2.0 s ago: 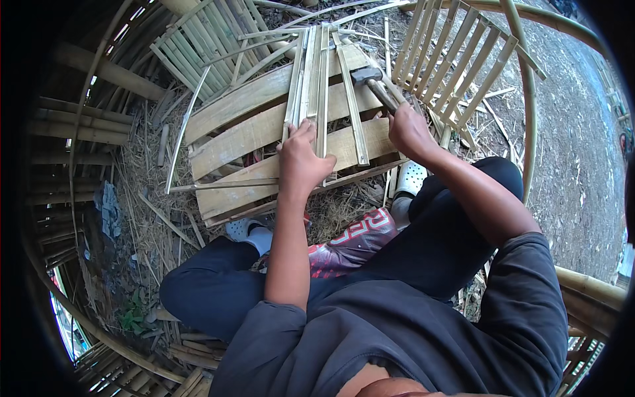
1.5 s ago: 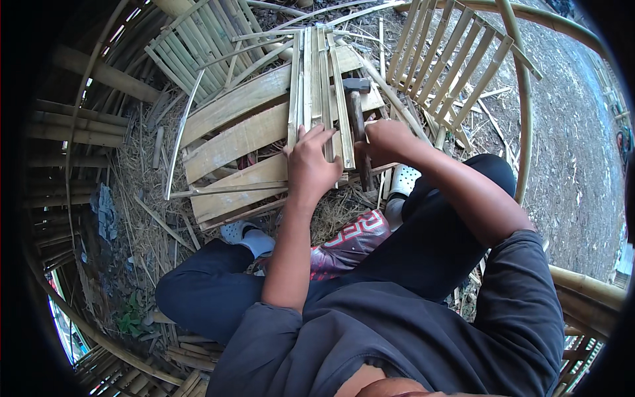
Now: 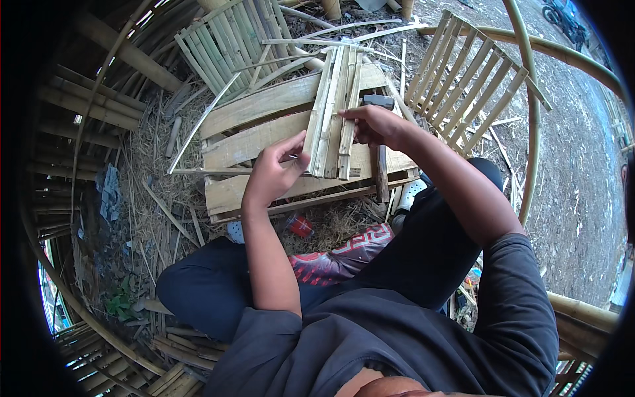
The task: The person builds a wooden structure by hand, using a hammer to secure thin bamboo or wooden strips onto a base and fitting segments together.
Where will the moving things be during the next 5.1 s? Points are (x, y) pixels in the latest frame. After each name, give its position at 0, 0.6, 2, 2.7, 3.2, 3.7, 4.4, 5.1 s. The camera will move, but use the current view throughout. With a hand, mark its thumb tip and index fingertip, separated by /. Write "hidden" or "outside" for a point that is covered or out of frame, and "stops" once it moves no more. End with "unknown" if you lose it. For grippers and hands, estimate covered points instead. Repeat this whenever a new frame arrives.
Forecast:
partly built bamboo slat panel: (333, 109) (307, 49) (306, 57) (306, 66) (317, 61) (324, 62) (326, 65) (318, 73)
left hand: (315, 164)/(304, 133) (287, 58)/(278, 42) (278, 75)/(287, 57) (285, 76)/(283, 60) (326, 83)/(321, 50) (336, 74)/(323, 54) (329, 66)/(316, 59) (326, 81)/(309, 69)
right hand: (337, 112)/(350, 129) (369, 39)/(335, 66) (323, 58)/(337, 37) (332, 65)/(332, 47) (336, 62)/(334, 46) (333, 63)/(331, 47) (330, 68)/(326, 54) (321, 74)/(319, 61)

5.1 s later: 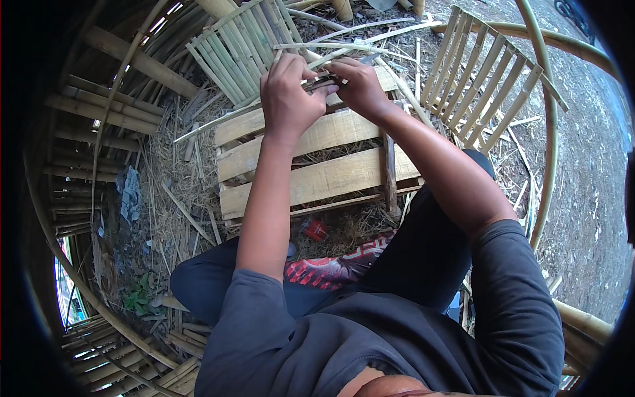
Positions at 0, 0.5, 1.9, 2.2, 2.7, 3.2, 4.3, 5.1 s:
hammer with wooden handle: (389, 151) (389, 151) (389, 151) (389, 142) (416, 134) (386, 127) (385, 125) (367, 124)
partly built bamboo slat panel: (321, 81) (308, 88) (330, 74) (334, 68) (339, 65) (344, 66) (340, 66) (320, 75)
left hand: (330, 89)/(311, 78) (310, 97)/(297, 86) (326, 77)/(322, 65) (323, 66)/(320, 59) (325, 59)/(324, 54) (332, 66)/(329, 60) (327, 63)/(326, 58) (320, 60)/(320, 57)
right hand: (326, 81)/(322, 68) (323, 87)/(307, 65) (355, 72)/(359, 59) (371, 150)/(393, 143) (392, 107)/(402, 117) (365, 107)/(374, 115) (366, 101)/(378, 110) (347, 111)/(363, 121)

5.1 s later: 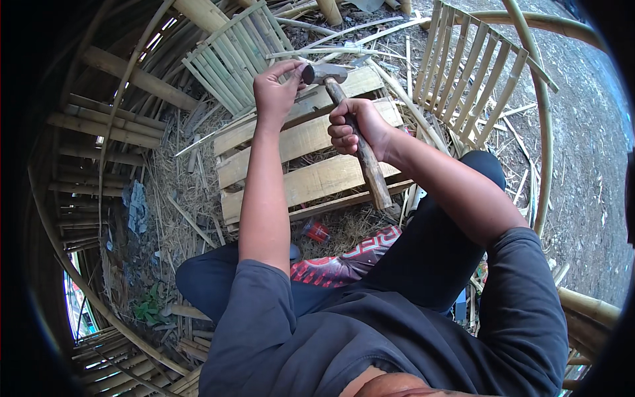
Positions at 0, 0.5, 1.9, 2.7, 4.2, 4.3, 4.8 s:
hammer with wooden handle: (349, 121) (346, 124) (373, 159) stops
partly built bamboo slat panel: (306, 79) (301, 82) (308, 92) (308, 92) (311, 108) (311, 109) (308, 116)
left hand: (304, 66)/(305, 63) (299, 64)/(301, 62) (179, 133)/(176, 136) (197, 144)/(195, 139) (239, 219)/(240, 223) (241, 221)/(242, 226) (242, 226)/(250, 240)
right hand: (332, 111)/(347, 119) (328, 114)/(337, 119) (362, 89)/(371, 111) (324, 79)/(324, 86) (350, 136)/(334, 128) (350, 137)/(335, 129) (346, 141)/(348, 138)

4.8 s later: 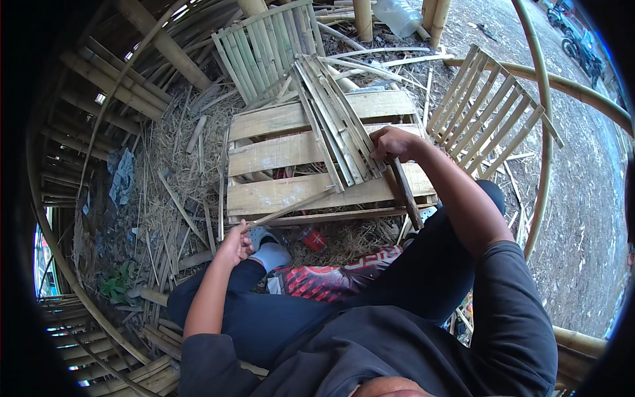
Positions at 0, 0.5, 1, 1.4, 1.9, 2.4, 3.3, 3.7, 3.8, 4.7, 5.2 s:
hammer with wooden handle: (400, 177) (400, 177) (400, 177) (400, 177) (400, 177) (400, 177) (400, 177) (400, 177) (412, 197) (427, 153) (453, 165)
partly built bamboo slat panel: (335, 124) (330, 126) (333, 123) (355, 114) (382, 127) (383, 129) (378, 127) (374, 129) (374, 128) (366, 120) (370, 123)
left hand: (240, 221)/(245, 237) (199, 211)/(210, 220) (200, 199)/(209, 214) (214, 191)/(222, 207) (233, 184)/(238, 205) (312, 169)/(322, 138) (355, 166)/(367, 151) (354, 192)/(344, 178) (346, 202)/(338, 185) (364, 194)/(356, 189) (367, 194)/(357, 155)
right hand: (368, 157)/(370, 154) (360, 161)/(363, 154) (371, 161)/(369, 156) (398, 157)/(390, 148) (418, 168)/(423, 164) (411, 167)/(422, 165) (414, 172)/(411, 178) (402, 206)/(412, 210) (395, 210)/(412, 213) (443, 168)/(448, 165) (475, 180)/(479, 181)

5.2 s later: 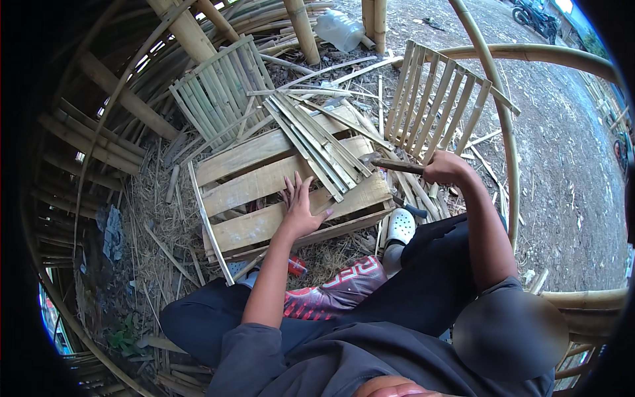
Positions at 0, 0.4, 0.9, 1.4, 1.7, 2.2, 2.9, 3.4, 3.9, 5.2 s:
hammer with wooden handle: (399, 166) (405, 140) (399, 108) (360, 124) (355, 128) (348, 136) (349, 137) (350, 134) (347, 136) (346, 140)
partly built bamboo slat panel: (317, 145) (312, 146) (317, 143) (313, 145) (316, 143) (314, 143) (312, 143) (316, 143) (313, 142) (310, 133)
left hand: (329, 212)/(312, 178) (329, 208)/(314, 173) (329, 179)/(329, 163) (328, 181)/(330, 164) (331, 181)/(331, 163) (330, 181)/(330, 163) (349, 213)/(342, 186) (345, 211)/(339, 184) (348, 202)/(347, 183) (343, 162)/(348, 152)
right hand: (431, 174)/(438, 174) (434, 173)/(440, 174) (399, 144)/(407, 148) (380, 159)/(393, 158) (378, 165)/(385, 165) (368, 174)/(373, 172) (366, 175)/(374, 170) (366, 172)/(372, 169) (366, 177)/(373, 173) (364, 172)/(379, 165)

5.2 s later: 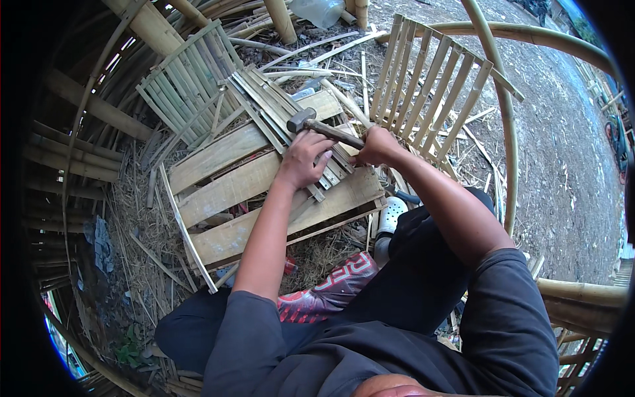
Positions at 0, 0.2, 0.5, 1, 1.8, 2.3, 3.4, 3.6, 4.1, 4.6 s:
hammer with wooden handle: (329, 132) (330, 133) (337, 122) (365, 140) (384, 161) (394, 154) (374, 175) (377, 175) (379, 158) (378, 170)
left hand: (327, 154)/(333, 143) (332, 153)/(333, 147) (338, 145)/(334, 142) (339, 142)/(338, 138) (336, 138)/(336, 137) (335, 134)/(335, 138) (333, 136)/(333, 139) (331, 133)/(331, 139) (326, 125)/(333, 138) (324, 124)/(333, 139)
right hand: (352, 163)/(368, 154) (351, 163)/(368, 154) (354, 150)/(371, 150) (385, 168)/(392, 173) (401, 188)/(411, 193) (407, 186)/(416, 195) (394, 202)/(407, 206) (394, 202)/(409, 209) (394, 193)/(410, 207) (394, 201)/(411, 216)

